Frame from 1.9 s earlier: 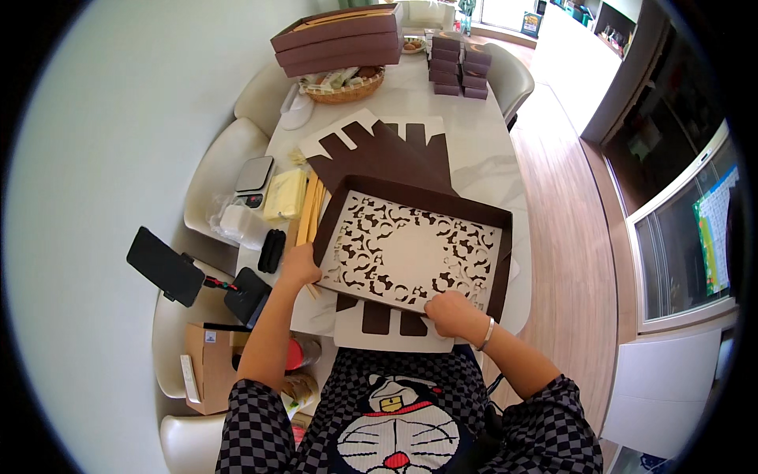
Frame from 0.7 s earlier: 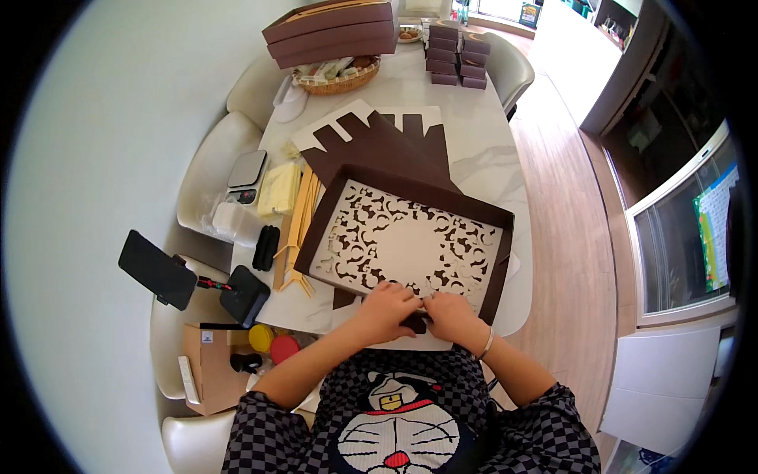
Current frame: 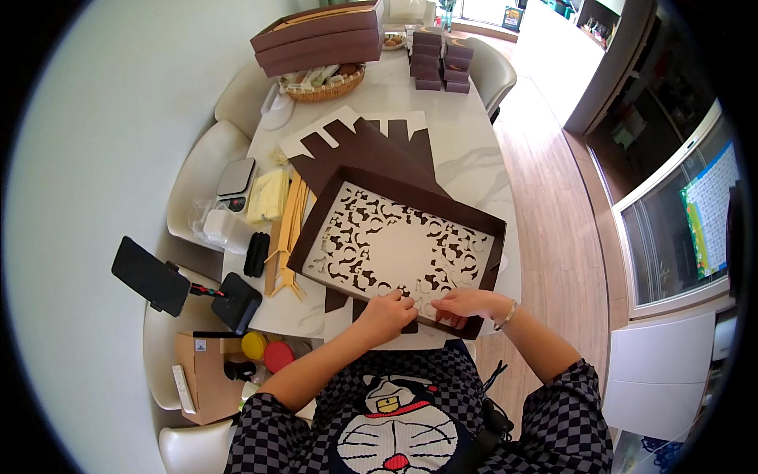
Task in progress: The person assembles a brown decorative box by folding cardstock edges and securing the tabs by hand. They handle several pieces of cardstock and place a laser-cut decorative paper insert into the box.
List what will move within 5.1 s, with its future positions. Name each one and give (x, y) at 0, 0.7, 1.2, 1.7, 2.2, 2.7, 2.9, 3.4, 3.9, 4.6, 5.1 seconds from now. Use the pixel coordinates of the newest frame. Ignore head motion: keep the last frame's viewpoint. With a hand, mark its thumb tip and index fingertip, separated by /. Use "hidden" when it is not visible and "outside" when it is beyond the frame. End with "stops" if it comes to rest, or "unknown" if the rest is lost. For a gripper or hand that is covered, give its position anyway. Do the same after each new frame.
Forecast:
left hand: (398, 321)/(406, 316) (406, 322)/(414, 318) (404, 321)/(413, 317) (403, 313)/(405, 309) (372, 302)/(379, 301) (350, 280)/(361, 281) (377, 306)/(388, 301) (397, 338)/(402, 336) (394, 341)/(398, 340) (354, 329)/(352, 322) (347, 321)/(345, 321)
right hand: (432, 311)/(440, 320) (431, 319)/(438, 322) (432, 323)/(432, 322) (430, 320)/(433, 323) (433, 331)/(435, 325) (410, 337)/(409, 322) (447, 332)/(448, 315) (435, 336)/(437, 332) (426, 341)/(432, 336) (430, 342)/(432, 339) (433, 342)/(431, 337)

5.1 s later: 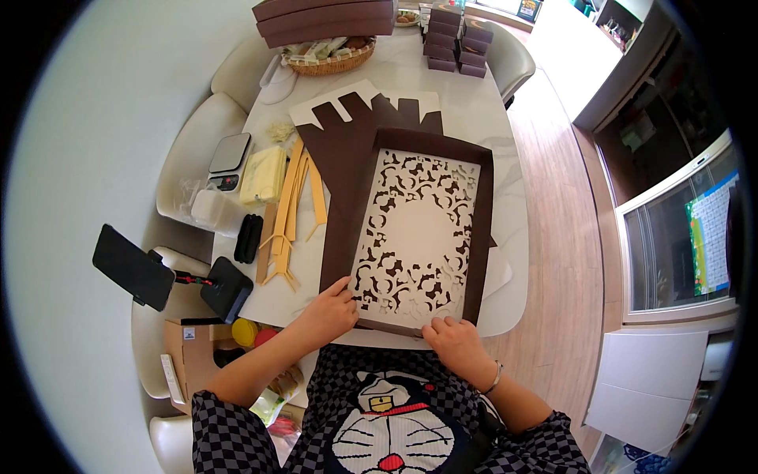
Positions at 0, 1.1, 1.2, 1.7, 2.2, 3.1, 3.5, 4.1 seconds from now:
left hand: (345, 314)/(343, 314) (342, 305)/(333, 292) (341, 307)/(334, 297) (341, 304)/(336, 295) (333, 288)/(339, 289) (345, 292)/(336, 302) stops
right hand: (435, 340)/(434, 335) (350, 296)/(344, 294) (348, 296)/(342, 293) (346, 296)/(342, 286) (346, 299)/(345, 293) (350, 332)/(344, 315) (357, 324)/(344, 317) (360, 326)/(359, 323)

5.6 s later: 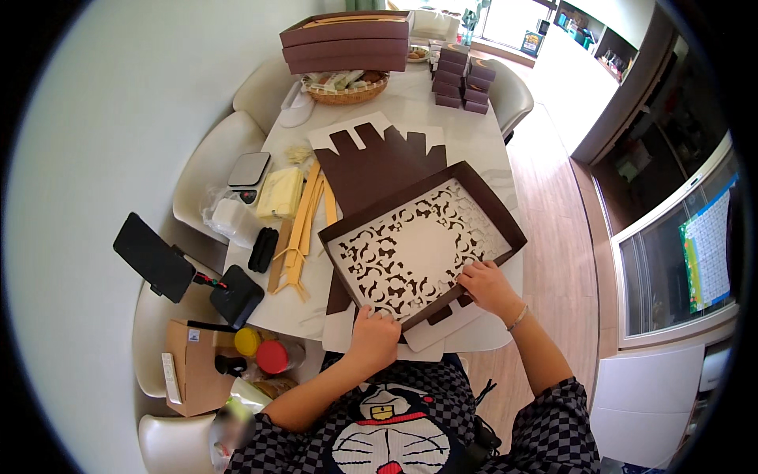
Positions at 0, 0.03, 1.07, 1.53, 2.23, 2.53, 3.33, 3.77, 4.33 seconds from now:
brown box with white laser-cut insert: (423, 249) (422, 249) (425, 252) (431, 258) (429, 259) (430, 262) (429, 266) stops
left hand: (391, 339)/(391, 333) (389, 338)/(388, 333) (392, 334)/(391, 330) (393, 336)/(392, 332) (391, 341)/(392, 339) (388, 344)/(392, 338) (379, 343)/(382, 337) (440, 327)/(443, 320) (456, 321)/(459, 317)
right hand: (469, 289)/(462, 284) (469, 290)/(462, 285) (417, 333)/(418, 315) (409, 321)/(414, 315) (439, 325)/(433, 317) (444, 323)/(436, 315) (486, 313)/(484, 304) (487, 313)/(481, 307) (486, 317)/(482, 312)

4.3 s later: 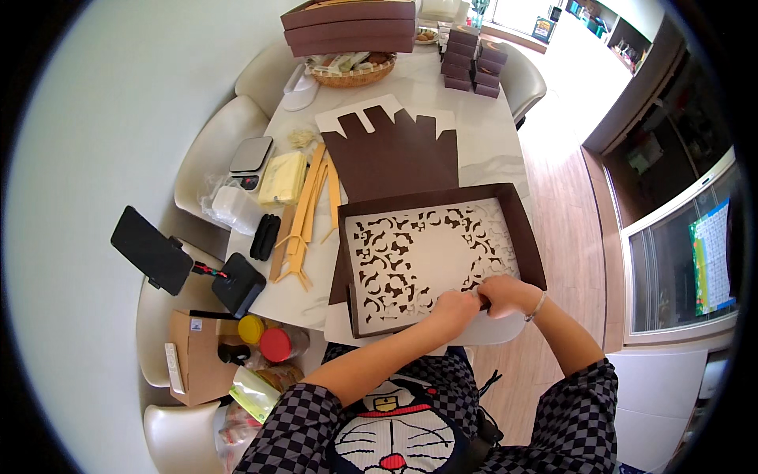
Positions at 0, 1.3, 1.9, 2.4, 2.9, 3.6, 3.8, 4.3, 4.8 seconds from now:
brown box with white laser-cut insert: (439, 258) (436, 259) (436, 259) (434, 259) (431, 258) (433, 233) (437, 220) stops
left hand: (463, 312)/(466, 309) (469, 318)/(471, 315) (469, 321)/(468, 321) (481, 319)/(481, 318) (481, 321)/(480, 320) (448, 306)/(448, 305) (449, 330)/(443, 313) (449, 328)/(444, 318) (446, 327)/(443, 325)
right hand: (494, 310)/(490, 304) (501, 316)/(500, 307) (497, 325)/(493, 310) (498, 321)/(493, 311) (504, 321)/(498, 317) (495, 329)/(493, 325) (461, 325)/(461, 318) (495, 300)/(492, 291) (514, 285)/(515, 274)

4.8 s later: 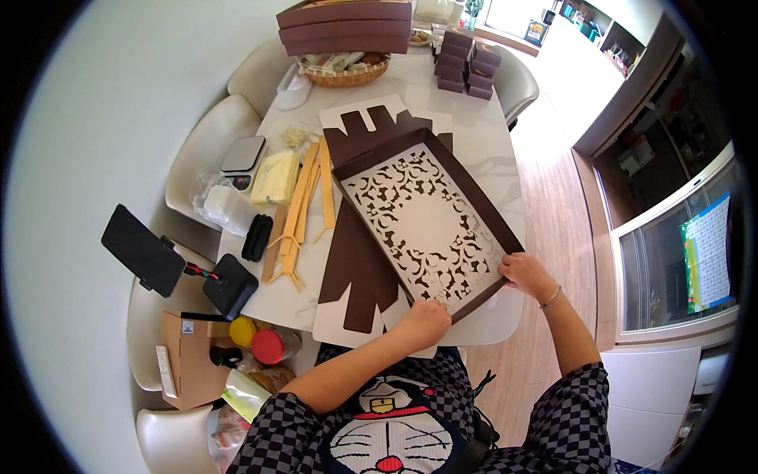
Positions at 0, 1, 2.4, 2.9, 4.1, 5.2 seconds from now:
brown box with white laser-cut insert: (428, 225) (422, 231) (445, 241) (443, 241) (438, 237) (440, 96)
left hand: (438, 327)/(435, 325) (434, 317)/(435, 309) (400, 310)/(392, 300) (356, 250)/(349, 260) (353, 258)/(349, 260) (415, 165)/(396, 157)
right hand: (505, 285)/(507, 274) (446, 332)/(451, 320) (415, 308)/(427, 302) (410, 305)/(424, 301) (416, 300)/(425, 290) (493, 192)/(492, 180)

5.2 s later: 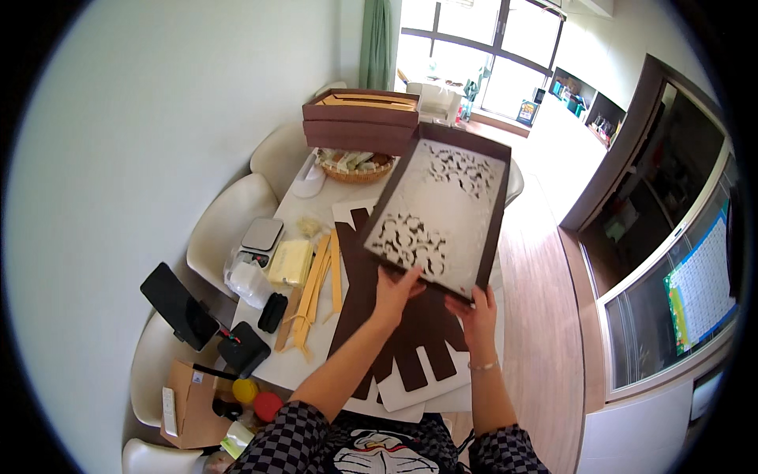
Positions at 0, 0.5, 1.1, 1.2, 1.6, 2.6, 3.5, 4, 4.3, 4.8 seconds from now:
brown box with white laser-cut insert: (438, 211) (376, 96) (372, 100) stops
flat brown die-cut cardstock sheet: (400, 310) (400, 310) (400, 310) (400, 310) (395, 294) (416, 285) (421, 292) stops
left hand: (415, 266)/(400, 257) (367, 102)/(365, 114) (359, 105)/(355, 126) (350, 110)/(350, 130) (382, 292)/(361, 271) (385, 331)/(382, 316) (386, 348)/(378, 326) (384, 345)/(377, 328) stops
right hand: (476, 288)/(476, 276) (426, 111)/(420, 116) (418, 102)/(412, 117) (422, 104)/(416, 121) (411, 269)/(416, 264) (460, 350)/(460, 347) (457, 358)/(463, 351) stops

